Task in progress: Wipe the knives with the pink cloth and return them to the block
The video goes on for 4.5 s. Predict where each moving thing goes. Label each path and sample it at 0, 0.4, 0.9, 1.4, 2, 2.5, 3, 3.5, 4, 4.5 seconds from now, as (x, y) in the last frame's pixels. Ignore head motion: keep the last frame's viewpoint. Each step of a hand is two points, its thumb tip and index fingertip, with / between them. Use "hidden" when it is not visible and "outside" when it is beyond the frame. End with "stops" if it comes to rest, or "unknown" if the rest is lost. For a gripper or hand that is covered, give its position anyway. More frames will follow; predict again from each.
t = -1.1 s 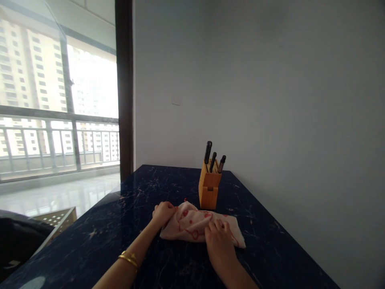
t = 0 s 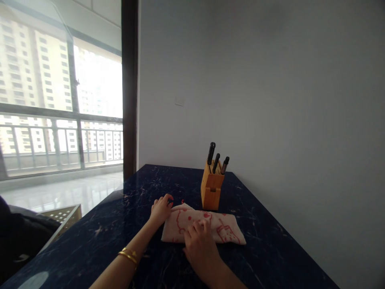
pink patterned cloth: (203, 226) (204, 227) (199, 213) (203, 209) (198, 211) (195, 215) (202, 222) stops
left hand: (172, 204)/(173, 202) (165, 208)/(171, 203) (175, 213)/(177, 201) (184, 207)/(182, 206) (177, 211)/(177, 210) (174, 210)/(175, 200) (167, 208)/(170, 203) (156, 210)/(164, 205) (169, 213)/(171, 211) (168, 221)/(171, 219)
right hand: (186, 238)/(186, 236) (181, 224)/(180, 225) (194, 197)/(195, 200) (205, 185)/(205, 188) (201, 185)/(202, 184) (191, 192)/(191, 190) (184, 206)/(183, 206) (184, 231)/(184, 220) (236, 222)/(237, 227) (235, 229)/(237, 236)

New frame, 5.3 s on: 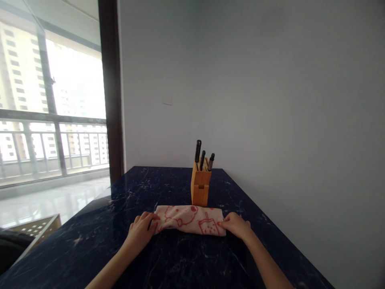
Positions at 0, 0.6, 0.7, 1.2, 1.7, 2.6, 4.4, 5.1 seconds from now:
left hand: (155, 222)/(159, 220) (155, 222)/(159, 220) (155, 222)/(159, 220) (155, 222)/(158, 221) (156, 222)/(160, 216) (156, 223)/(162, 219) (157, 228)/(166, 229) (157, 224)/(166, 224)
right hand: (221, 223)/(224, 228) (224, 217)/(224, 217) (224, 215)/(225, 215) (227, 218)/(228, 216) (226, 215)/(226, 218) unknown

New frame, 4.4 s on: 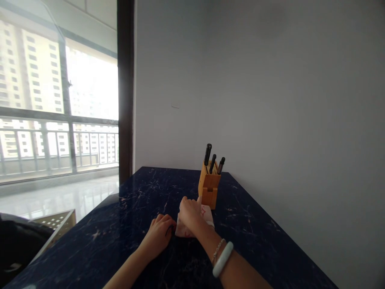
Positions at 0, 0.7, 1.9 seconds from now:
pink patterned cloth: (195, 222) (195, 222) (211, 219)
left hand: (170, 228)/(178, 229) (170, 224)/(178, 224) (171, 225)/(180, 218)
right hand: (183, 211)/(182, 205) (210, 208)/(212, 212) (227, 211)/(229, 215)

